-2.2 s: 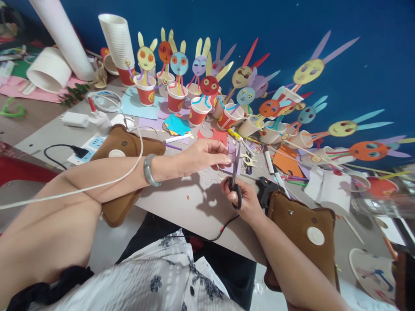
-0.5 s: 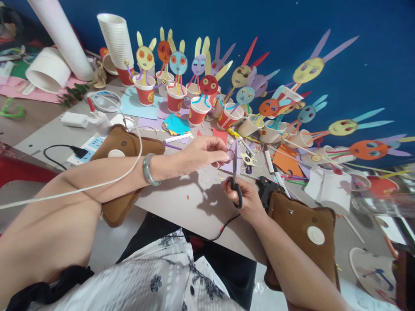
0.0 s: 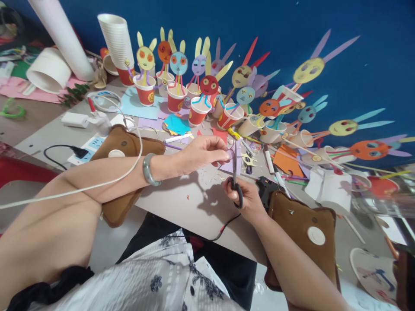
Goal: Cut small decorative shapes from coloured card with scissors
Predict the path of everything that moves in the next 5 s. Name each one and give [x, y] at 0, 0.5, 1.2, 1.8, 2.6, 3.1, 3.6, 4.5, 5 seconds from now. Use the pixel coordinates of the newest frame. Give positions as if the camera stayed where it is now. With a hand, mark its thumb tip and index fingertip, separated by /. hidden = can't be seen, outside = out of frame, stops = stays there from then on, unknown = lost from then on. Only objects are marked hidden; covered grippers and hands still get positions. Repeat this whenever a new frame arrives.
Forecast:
black-handled scissors: [235, 173] [235, 173] [234, 173] [234, 173] [234, 172] [234, 170] [244, 170] [250, 169] [248, 169]
small purple card piece: [230, 155] [230, 154] [229, 153] [228, 151] [228, 148] [227, 146] [227, 177] [230, 177] [231, 176]
left hand: [230, 157]/[224, 155] [230, 154]/[225, 154] [231, 155]/[226, 157] [230, 154]/[224, 153] [228, 150]/[225, 151] [227, 149]/[224, 150] [226, 183]/[221, 182] [232, 184]/[227, 181] [231, 181]/[230, 171]
right hand: [227, 192]/[231, 196] [228, 192]/[230, 196] [228, 192]/[231, 196] [228, 192]/[230, 195] [227, 189]/[230, 194] [226, 186]/[227, 192] [222, 181]/[230, 187] [228, 179]/[229, 183] [226, 179]/[230, 186]

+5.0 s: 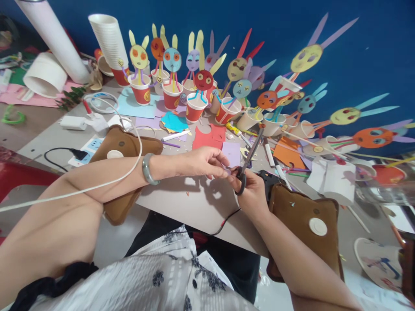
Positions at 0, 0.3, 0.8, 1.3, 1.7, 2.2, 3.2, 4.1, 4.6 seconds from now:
black-handled scissors: [246, 163] [245, 164] [232, 170] [231, 172] [231, 171] [249, 159] [244, 161] [247, 159] [250, 160]
small purple card piece: [229, 171] [227, 169] [224, 156] [222, 155] [222, 154] [225, 157] [227, 172] [226, 172] [225, 163]
left hand: [229, 175]/[228, 166] [228, 169]/[224, 168] [223, 154]/[222, 154] [219, 156]/[220, 156] [219, 157]/[220, 156] [222, 155]/[224, 156] [228, 175]/[221, 177] [226, 152]/[226, 169] [229, 162]/[223, 163]
right hand: [225, 174]/[229, 181] [223, 175]/[228, 180] [226, 183]/[231, 189] [228, 187]/[232, 192] [227, 188]/[231, 192] [235, 172]/[233, 182] [223, 177]/[228, 179] [228, 173]/[231, 176] [230, 170]/[234, 174]

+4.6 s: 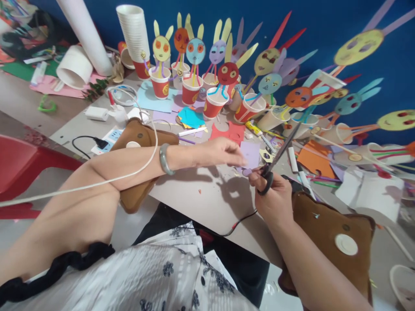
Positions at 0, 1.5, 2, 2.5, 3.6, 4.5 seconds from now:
black-handled scissors: [273, 162] [286, 159] [285, 157] [271, 156] [276, 158] [277, 157]
small purple card piece: [245, 164] hidden hidden hidden [212, 185] hidden
left hand: [250, 163]/[243, 164] [195, 161]/[194, 161] unknown
right hand: [248, 172]/[252, 177] [263, 165]/[265, 166] [263, 160]/[269, 163] [251, 165]/[263, 164] [256, 163]/[266, 162] [256, 164]/[266, 162]

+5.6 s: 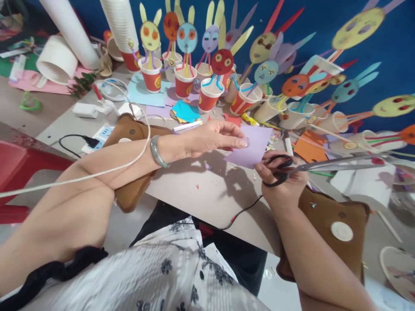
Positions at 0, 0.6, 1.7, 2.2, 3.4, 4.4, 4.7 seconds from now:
black-handled scissors: [300, 168] [288, 170] [322, 160] [324, 165] [260, 177] [278, 165] [285, 166]
purple card sheet: [250, 146] [242, 152] [258, 165] [261, 163] [234, 181] [241, 183] [242, 183]
left hand: [248, 144]/[243, 144] [240, 144]/[244, 126] [243, 153]/[237, 151] [239, 172]/[232, 167] [226, 177]/[225, 177] [239, 170]/[241, 169] [246, 174]/[240, 171]
right hand: [251, 165]/[268, 167] [242, 174]/[258, 174] [271, 158]/[286, 167] [273, 160]/[292, 168] [231, 180]/[246, 180] [239, 170]/[255, 174] [245, 169]/[258, 175]

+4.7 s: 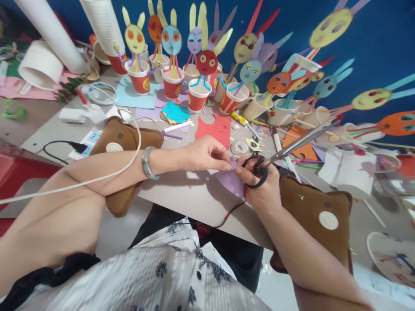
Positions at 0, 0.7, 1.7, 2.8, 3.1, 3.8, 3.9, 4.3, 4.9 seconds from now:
black-handled scissors: [270, 162] [264, 160] [270, 160] [267, 161] [269, 162] [268, 163] [269, 163] [269, 163] [253, 164]
purple card sheet: [231, 181] [227, 181] [229, 177] [224, 179] [227, 180] [224, 180] [224, 180] [225, 179] [226, 169]
left hand: [234, 171]/[228, 169] [224, 170]/[223, 172] [229, 174]/[229, 162] [224, 169]/[224, 172] [229, 177]/[231, 170] [234, 170]/[227, 170] [233, 170]/[226, 170] [235, 170]/[230, 167] [233, 157]/[224, 157]
right hand: [233, 166]/[247, 171] [227, 170]/[240, 172] [236, 163]/[248, 170] [232, 167]/[246, 173] [235, 165]/[248, 171] [234, 165]/[247, 172] [234, 165]/[247, 172] [234, 166]/[246, 172] [236, 185]/[250, 177]

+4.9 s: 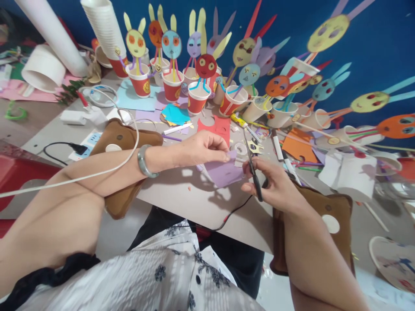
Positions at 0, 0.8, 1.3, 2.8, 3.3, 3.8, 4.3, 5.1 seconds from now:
black-handled scissors: [252, 166] [242, 170] [242, 170] [241, 169] [241, 171] [241, 174] [244, 177] [266, 154]
purple card sheet: [224, 171] [221, 177] [223, 178] [224, 178] [221, 175] [215, 180] [213, 186] [222, 182]
left hand: [231, 158]/[223, 159] [229, 155]/[224, 157] [229, 154]/[223, 156] [228, 153]/[221, 155] [227, 155]/[220, 157] [224, 162]/[217, 163] [225, 168]/[218, 168] [231, 167]/[227, 168]
right hand: [235, 187]/[249, 179] [242, 191]/[248, 191] [247, 189]/[245, 193] [244, 188]/[234, 192] [243, 190]/[244, 192] [245, 197]/[249, 194] [244, 198]/[256, 195] [244, 169]/[240, 170]

